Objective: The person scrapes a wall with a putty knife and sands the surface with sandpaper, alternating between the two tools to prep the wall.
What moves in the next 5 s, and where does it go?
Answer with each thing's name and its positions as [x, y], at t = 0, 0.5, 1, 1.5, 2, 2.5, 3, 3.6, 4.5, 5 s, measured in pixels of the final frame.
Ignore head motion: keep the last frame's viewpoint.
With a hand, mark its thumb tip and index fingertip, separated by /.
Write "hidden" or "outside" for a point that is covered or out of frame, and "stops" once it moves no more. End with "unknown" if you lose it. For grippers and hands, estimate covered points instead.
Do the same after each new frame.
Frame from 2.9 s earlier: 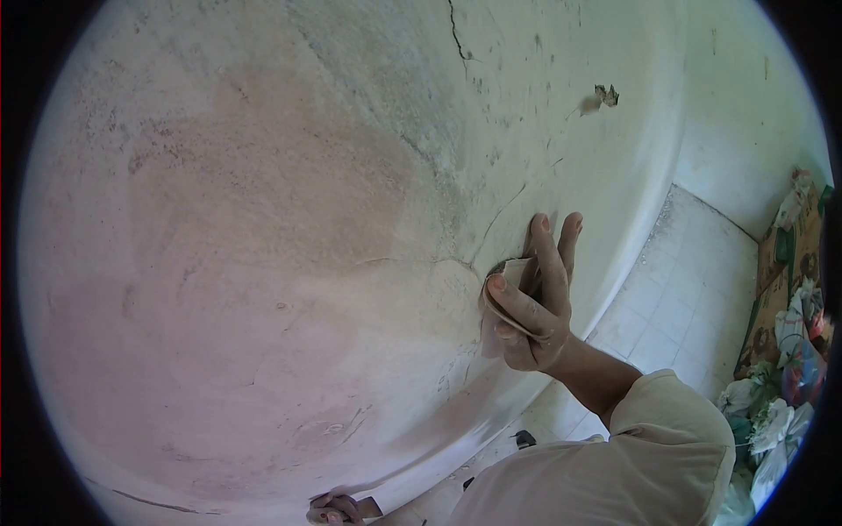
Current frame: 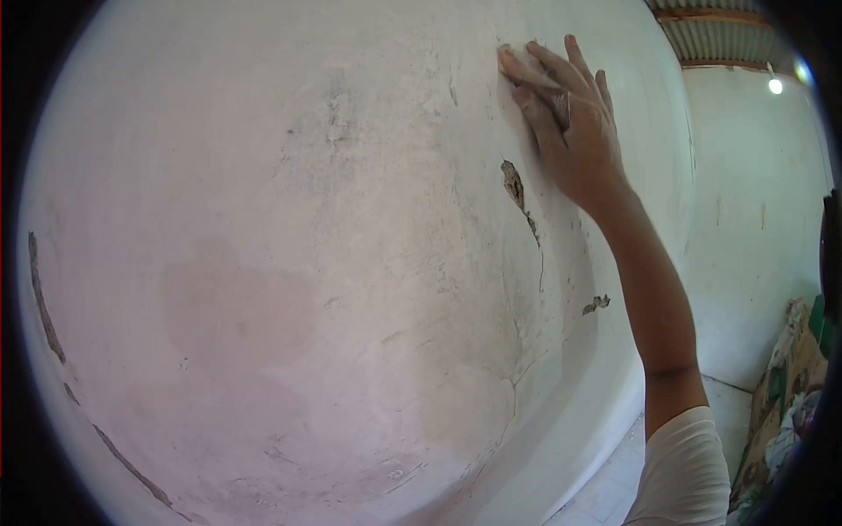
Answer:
folded brown sandpaper: hidden hidden outside [502, 85] [475, 404] outside outside outside outside outside
putty knife with pale handle: hidden hidden hidden outside outside outside outside outside [563, 506] [601, 462]

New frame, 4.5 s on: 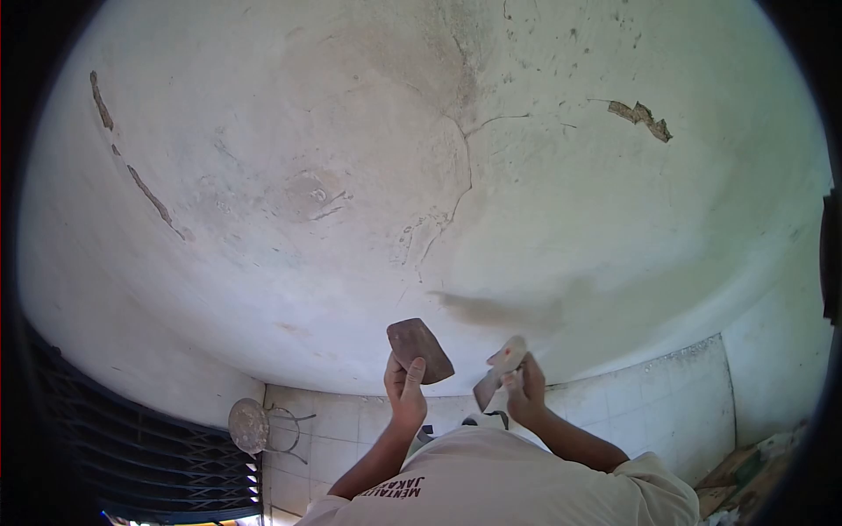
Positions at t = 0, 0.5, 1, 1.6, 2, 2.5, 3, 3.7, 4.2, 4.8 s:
folded brown sandpaper: [418, 348] [383, 391] [339, 374] [371, 282] [261, 271] [188, 285] [210, 397] [176, 365] [155, 365] [102, 320]
putty knife with pale handle: [501, 367] [563, 346] [613, 325] [606, 286] [516, 322] [337, 359] [188, 368] [168, 340] [138, 350] [78, 359]
left hand: [418, 359]/[418, 346] [395, 402]/[384, 393] [354, 380]/[347, 364] [399, 291]/[365, 276] [286, 281]/[257, 271] [190, 287]/[185, 272] [203, 393]/[218, 392] [167, 358]/[174, 348] [140, 362]/[144, 352] [81, 358]/[81, 356]
right hand: [504, 374]/[502, 359] [575, 339]/[565, 332] [631, 311]/[613, 290] [616, 284]/[594, 276] [519, 335]/[509, 328] [330, 371]/[344, 363] [182, 375]/[192, 370] [165, 348]/[175, 352] [150, 360]/[159, 363] [102, 322]/[105, 321]

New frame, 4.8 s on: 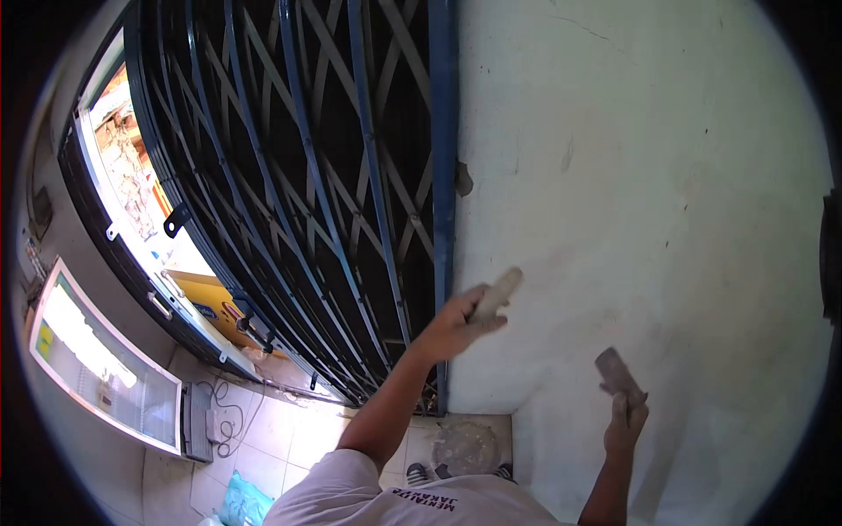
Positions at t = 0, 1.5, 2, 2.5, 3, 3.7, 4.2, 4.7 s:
folded brown sandpaper: [618, 376] [568, 267] [571, 272] [543, 172] [499, 319] [490, 373] [477, 450] [501, 449]
putty knife with pale handle: [492, 299] [500, 251] [413, 389] [367, 404] [348, 413] [347, 421] [369, 419] [436, 415]
left hand: [505, 321]/[504, 305] [519, 255]/[508, 262] [427, 388]/[423, 398] [378, 396]/[378, 409] [355, 402]/[358, 416] [353, 410]/[355, 424] [385, 417]/[378, 425] [453, 424]/[445, 428]
right hand: [620, 393]/[614, 374] [562, 281]/[558, 260] [562, 290]/[562, 265] [527, 190]/[527, 160] [496, 339]/[489, 311] [487, 382]/[494, 372] [481, 451]/[482, 444] [510, 451]/[505, 444]

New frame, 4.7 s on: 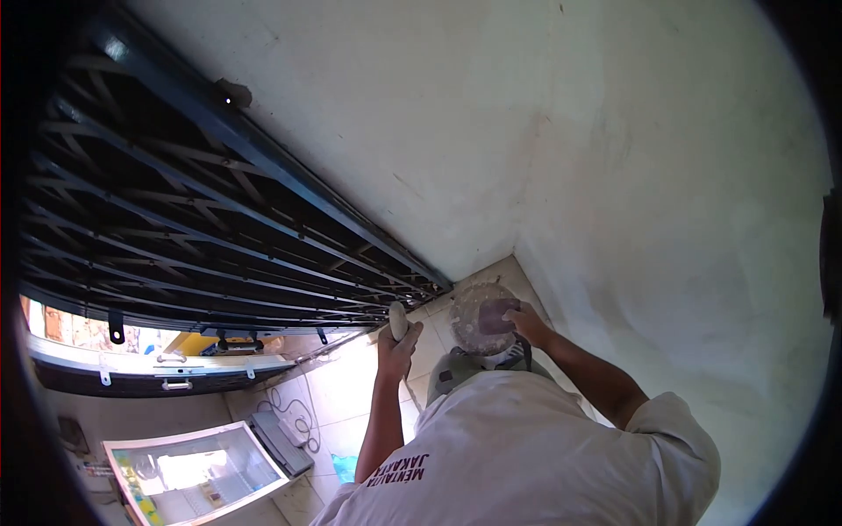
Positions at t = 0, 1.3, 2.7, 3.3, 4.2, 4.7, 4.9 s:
folded brown sandpaper: [496, 316] [415, 198] [418, 200] [425, 208] [420, 209] [421, 208] [409, 204]
putty knife with pale handle: [397, 325] [308, 216] [311, 221] stops
left hand: [419, 324]/[414, 333] [325, 227]/[337, 209] [331, 228]/[342, 204] [333, 231]/[343, 206] stops
right hand: [505, 315]/[497, 308] [410, 203]/[419, 205] [417, 199]/[422, 203] [426, 207]/[430, 210] [422, 207]/[428, 210] [423, 200]/[426, 203] [412, 194]/[416, 201]

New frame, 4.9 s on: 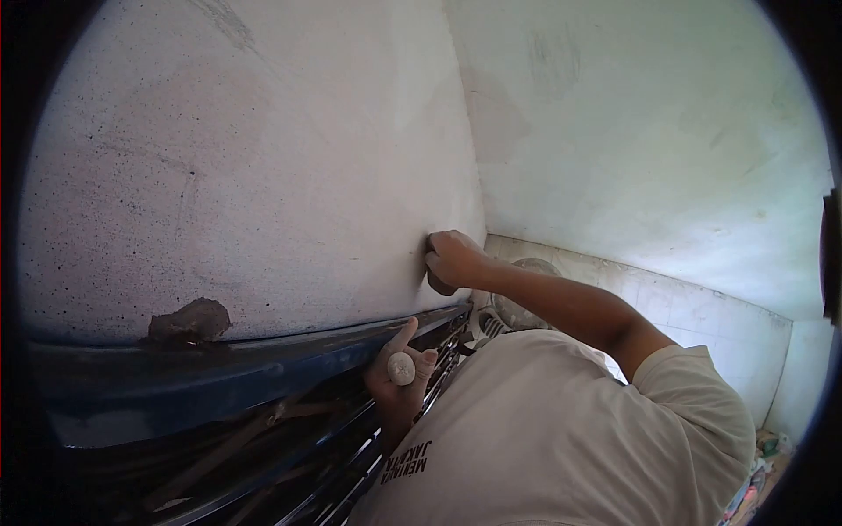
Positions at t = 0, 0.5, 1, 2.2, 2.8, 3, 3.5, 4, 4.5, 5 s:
folded brown sandpaper: [438, 267] [434, 268] [414, 279] [459, 269] [413, 263] [460, 268] [429, 276] [556, 338] [569, 323] hidden
putty knife with pale handle: [401, 370] [402, 369] [402, 368] [405, 372] [405, 371] [404, 370] [399, 365] [502, 363] [531, 397] [517, 451]
left hand: [434, 351]/[410, 325] [435, 352]/[413, 326] [436, 351]/[412, 326] [433, 349]/[416, 331] [434, 351]/[417, 330] [434, 349]/[416, 329] [430, 343]/[412, 327] [531, 343]/[518, 336] [547, 369]/[536, 370] [521, 428]/[521, 424]
right hand: [435, 255]/[439, 258] [435, 256]/[430, 256] [408, 268]/[409, 262] [456, 258]/[456, 255] [413, 256]/[410, 246] [456, 257]/[457, 254] [414, 253]/[419, 250] [562, 331]/[545, 330] [585, 329]/[563, 323] unknown

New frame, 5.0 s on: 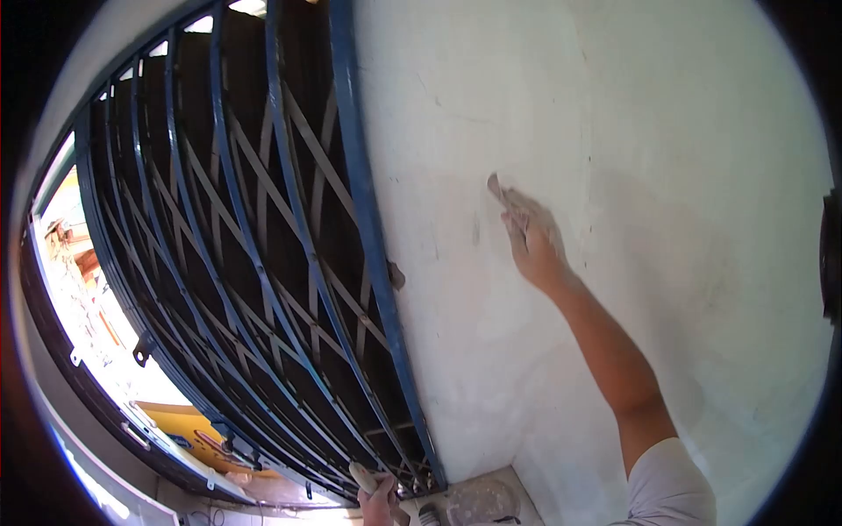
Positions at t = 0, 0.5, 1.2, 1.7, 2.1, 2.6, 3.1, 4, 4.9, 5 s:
folded brown sandpaper: [499, 191] [456, 126] [451, 193] [456, 112] [457, 112] [459, 111] [442, 73] [542, 116] [556, 107] [562, 116]
putty knife with pale handle: [368, 484] [354, 469] [336, 460] [348, 445] [351, 439] [373, 441] [377, 451] [389, 382] [444, 321] [445, 322]
left hand: [388, 476]/[389, 479] [378, 465]/[376, 466] [359, 458]/[358, 456] [371, 447]/[370, 446] [372, 445]/[373, 445] [396, 448]/[392, 447] [394, 455]/[392, 453] [414, 379]/[414, 378] [454, 321]/[450, 320] [452, 320]/[449, 320]
right hand: [511, 215]/[506, 194] [461, 147]/[445, 120] [436, 220]/[443, 188] [440, 137]/[440, 107] [444, 137]/[442, 109] [451, 139]/[444, 110] [429, 97]/[425, 68] [535, 129]/[543, 102] [553, 116]/[554, 97] [556, 123]/[558, 106]

